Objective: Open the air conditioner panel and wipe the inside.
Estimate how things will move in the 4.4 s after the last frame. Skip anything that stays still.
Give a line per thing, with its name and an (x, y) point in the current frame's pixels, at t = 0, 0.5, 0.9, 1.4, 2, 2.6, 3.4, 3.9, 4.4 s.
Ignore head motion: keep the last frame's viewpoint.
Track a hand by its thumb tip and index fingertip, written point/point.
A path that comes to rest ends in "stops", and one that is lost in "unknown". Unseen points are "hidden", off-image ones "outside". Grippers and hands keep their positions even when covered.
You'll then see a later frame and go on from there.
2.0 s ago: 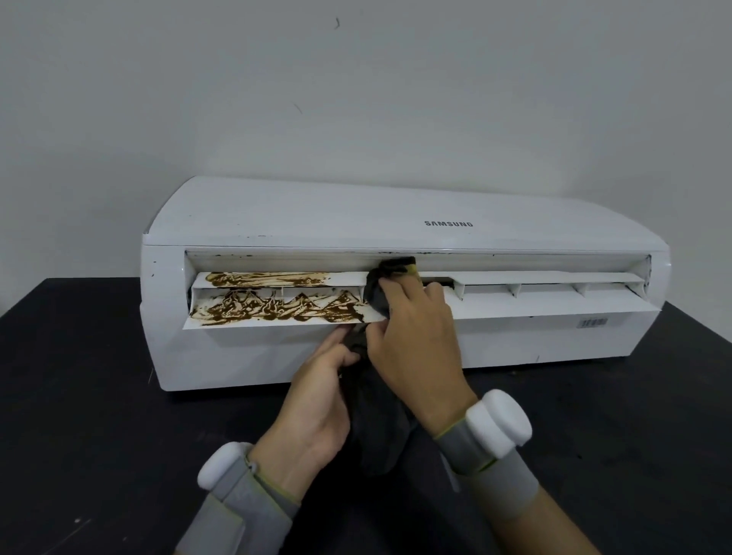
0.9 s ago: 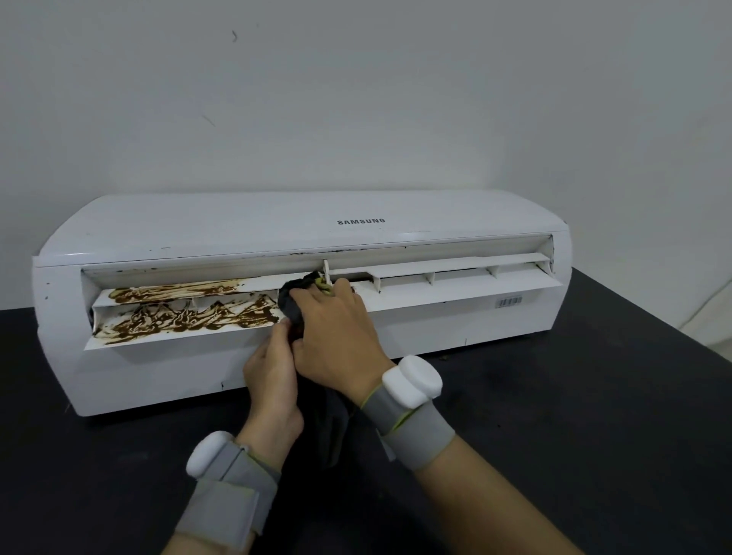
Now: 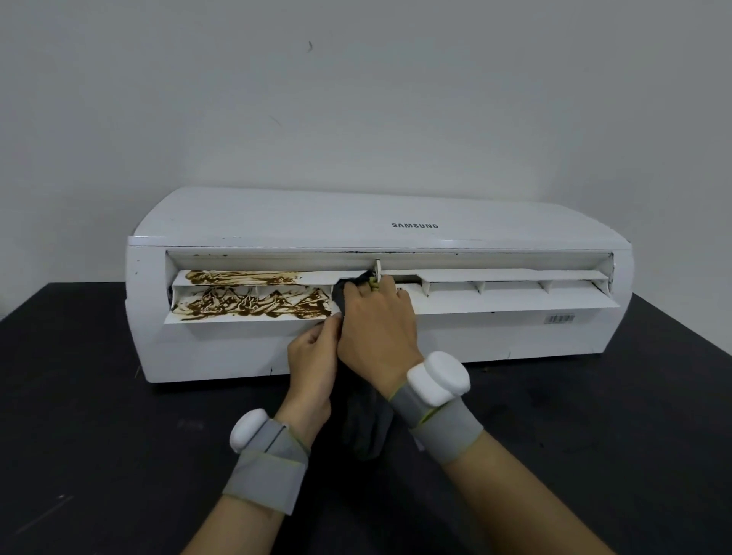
dark grey cleaning cloth: (361, 387) (364, 389) (344, 409) (363, 386) (361, 384) (365, 382) (384, 380) (365, 404) (345, 410)
left hand: (340, 310)/(361, 324) (339, 317)/(355, 340) (338, 324)/(352, 346) (340, 311)/(361, 335) (294, 326)/(332, 328) (298, 329)/(326, 327) (304, 327)/(330, 325) (286, 330)/(308, 318) (239, 333)/(275, 318)
right hand: (344, 312)/(347, 290) (358, 327)/(336, 297) (349, 305)/(358, 291) (354, 319)/(342, 289) (362, 327)/(333, 293) (361, 317)/(352, 294) (382, 308)/(372, 284) (352, 341)/(344, 321) (325, 330)/(321, 308)

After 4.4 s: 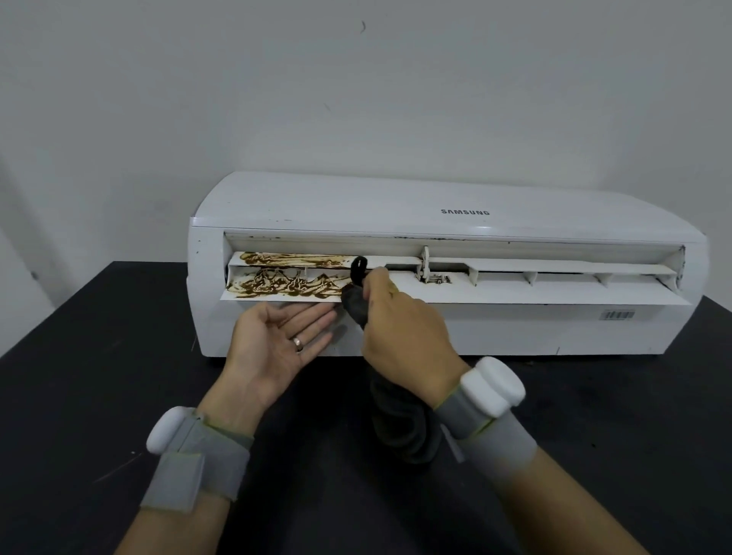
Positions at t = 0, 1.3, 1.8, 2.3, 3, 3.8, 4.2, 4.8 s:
dark grey cleaning cloth: (391, 395) (366, 383) (332, 402) (304, 377) (318, 319) (309, 327) (285, 335) (285, 345)
left hand: (288, 315)/(321, 302) (244, 309)/(275, 299) (218, 316)/(237, 298) (264, 318)/(282, 283) (306, 296)/(300, 264) (301, 295)/(301, 266) (270, 292)/(268, 276) (268, 283)/(274, 276)
right hand: (372, 316)/(369, 293) (342, 312)/(338, 292) (314, 327)/(309, 299) (282, 315)/(282, 277) (325, 314)/(314, 289) (323, 312)/(313, 294) (289, 316)/(281, 288) (296, 316)/(284, 289)

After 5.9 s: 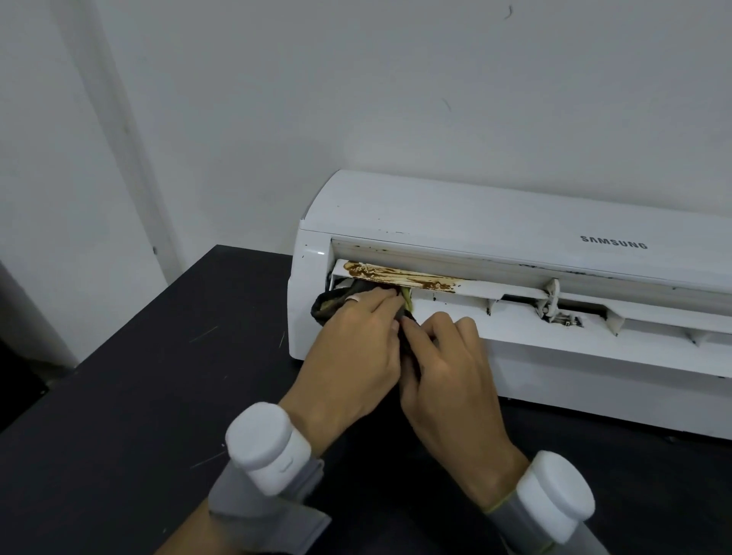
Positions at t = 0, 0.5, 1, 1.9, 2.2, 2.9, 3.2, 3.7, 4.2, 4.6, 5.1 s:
dark grey cleaning cloth: (404, 349) (384, 370) (398, 374) (420, 364) (350, 316) (386, 403) (397, 402) (372, 409) (376, 404) (389, 398) (377, 398)
left hand: (391, 315)/(403, 291) (381, 297)/(373, 278) (369, 316)/(360, 279) (321, 323)/(324, 331) (311, 313)/(324, 320) (304, 312)/(329, 308) (310, 313)/(330, 303) (324, 309)/(322, 308) (326, 307)/(313, 306) (330, 304)/(306, 314) (316, 332)/(302, 328)
right hand: (407, 348)/(403, 327) (383, 369)/(392, 308) (378, 372)/(388, 315) (326, 321)/(342, 301) (352, 331)/(361, 304) (338, 327)/(332, 298) (371, 337)/(358, 312) (339, 321)/(341, 290) (339, 324)/(332, 306) (374, 330)/(359, 314) (356, 327)/(337, 315)

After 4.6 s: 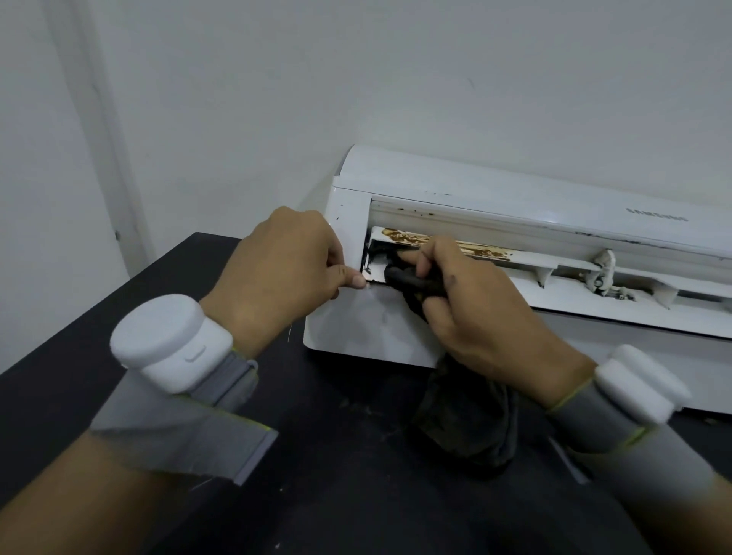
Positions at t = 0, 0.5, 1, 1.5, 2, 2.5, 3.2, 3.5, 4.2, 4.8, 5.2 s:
dark grey cleaning cloth: (457, 378) (445, 377) (452, 377) (441, 373) (434, 389) (425, 394) (472, 383) (531, 350) (501, 369) (508, 409) (504, 399)
left hand: (372, 274)/(342, 285) (349, 310)/(332, 305) (322, 274)/(324, 279) (323, 275)/(323, 282) (347, 284)/(318, 277) (357, 255)/(330, 273) (362, 252)/(320, 271) (342, 281)/(341, 267) (401, 279)/(413, 248) (445, 342)/(462, 275) (418, 312)/(446, 283)
right hand: (428, 300)/(420, 277) (408, 297)/(393, 279) (417, 303)/(396, 284) (391, 292)/(362, 276) (379, 296)/(373, 257) (369, 309)/(372, 261) (472, 314)/(469, 282) (437, 302)/(436, 301) (525, 301)/(508, 304) (475, 340)/(485, 294) (496, 351)/(507, 305)

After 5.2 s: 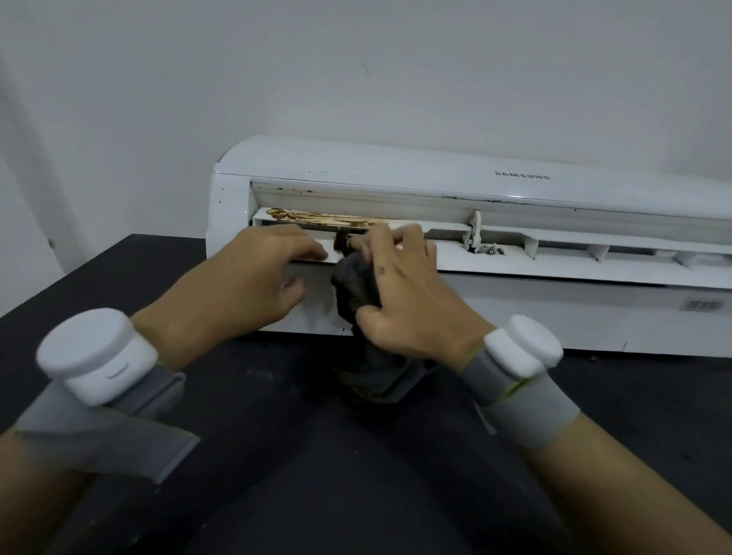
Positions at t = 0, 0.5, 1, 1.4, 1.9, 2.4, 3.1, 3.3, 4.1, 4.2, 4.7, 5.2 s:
dark grey cleaning cloth: (372, 349) (387, 299) (362, 314) (368, 355) (366, 312) (368, 297) (363, 314) (365, 287) (437, 322) (446, 315) (391, 273) (360, 267)
left hand: (299, 282)/(324, 252) (278, 260)/(287, 250) (271, 269)/(289, 247) (286, 274)/(303, 250) (264, 241)/(274, 228) (210, 218)/(231, 185) (283, 269)/(304, 228) (300, 288)/(317, 234) (291, 293)/(323, 267) (285, 291)/(321, 263) (297, 291)/(310, 256) (276, 281)/(305, 256)
right hand: (367, 309)/(369, 266) (264, 292)/(289, 243) (348, 325)/(346, 275) (346, 297)/(343, 251) (346, 275)/(314, 257) (299, 262)/(274, 233) (387, 278)/(390, 253) (356, 282)/(401, 246) (470, 275)/(483, 267) (473, 262)/(486, 254) (418, 285)/(413, 244) (390, 272)/(367, 262)

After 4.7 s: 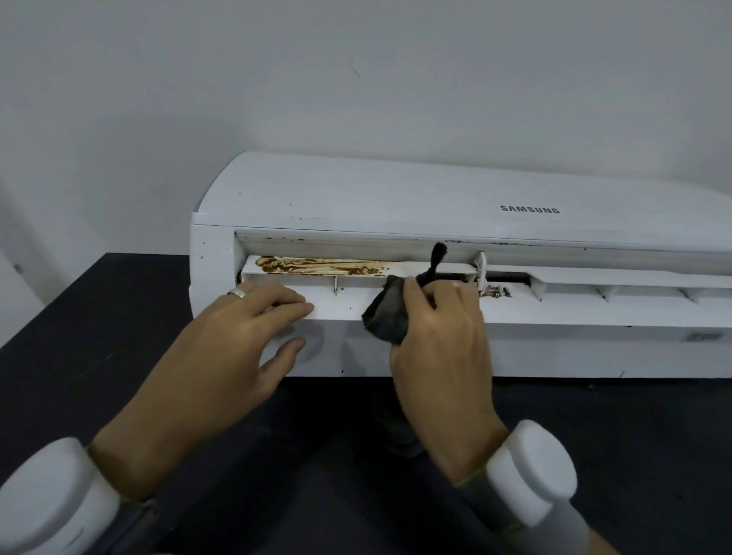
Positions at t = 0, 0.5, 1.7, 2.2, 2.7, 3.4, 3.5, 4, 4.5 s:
dark grey cleaning cloth: (395, 326) (362, 328) (351, 333) (263, 281) (295, 310) (408, 360) (401, 364) (355, 329) (439, 358)
left hand: (296, 353)/(308, 313) (272, 341)/(303, 315) (261, 359)/(283, 318) (248, 359)/(272, 334) (242, 379)/(259, 364) (244, 389)/(259, 369) (248, 378)/(261, 361) (236, 353)/(244, 326) (299, 352)/(311, 295)
right hand: (424, 339)/(417, 294) (395, 334)/(370, 321) (362, 352)/(354, 298) (269, 275)/(263, 261) (239, 286)/(257, 281) (414, 276)/(415, 269) (399, 278)/(407, 273) (270, 298)/(266, 273) (445, 295)/(436, 275)

